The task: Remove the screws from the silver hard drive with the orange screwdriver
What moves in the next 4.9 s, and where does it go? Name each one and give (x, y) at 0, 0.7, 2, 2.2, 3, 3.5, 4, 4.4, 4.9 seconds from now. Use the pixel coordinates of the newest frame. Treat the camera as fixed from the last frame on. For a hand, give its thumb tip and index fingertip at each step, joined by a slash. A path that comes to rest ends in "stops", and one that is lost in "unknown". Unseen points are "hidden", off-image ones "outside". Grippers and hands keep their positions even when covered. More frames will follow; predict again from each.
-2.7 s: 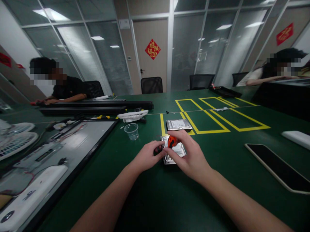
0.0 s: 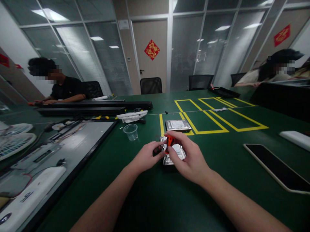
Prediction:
right hand: (170, 149)/(166, 133) (167, 148)/(167, 135) (168, 149)/(164, 133) (164, 151)/(164, 134) (167, 148)/(166, 134) (168, 147)/(166, 131) (170, 147)/(171, 129) (168, 148)/(166, 132) (168, 148)/(165, 131)

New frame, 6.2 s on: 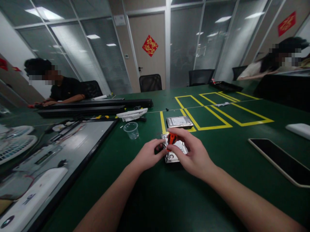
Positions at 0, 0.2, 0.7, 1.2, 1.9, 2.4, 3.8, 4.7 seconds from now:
right hand: (170, 146)/(167, 131) (169, 148)/(164, 132) (167, 148)/(169, 129) (167, 148)/(168, 131) (169, 147)/(167, 129) (169, 148)/(167, 128) (168, 146)/(166, 132) (169, 143)/(170, 125)

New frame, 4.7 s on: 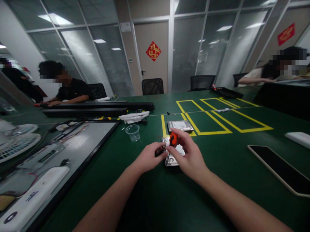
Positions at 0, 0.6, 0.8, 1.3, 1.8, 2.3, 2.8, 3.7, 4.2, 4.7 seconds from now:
right hand: (170, 146)/(171, 129) (169, 149)/(167, 132) (171, 149)/(168, 132) (169, 151)/(167, 133) (167, 153)/(165, 136) (167, 151)/(166, 135) (169, 150)/(167, 135) (171, 151)/(168, 133) (171, 151)/(165, 136) (170, 151)/(166, 135)

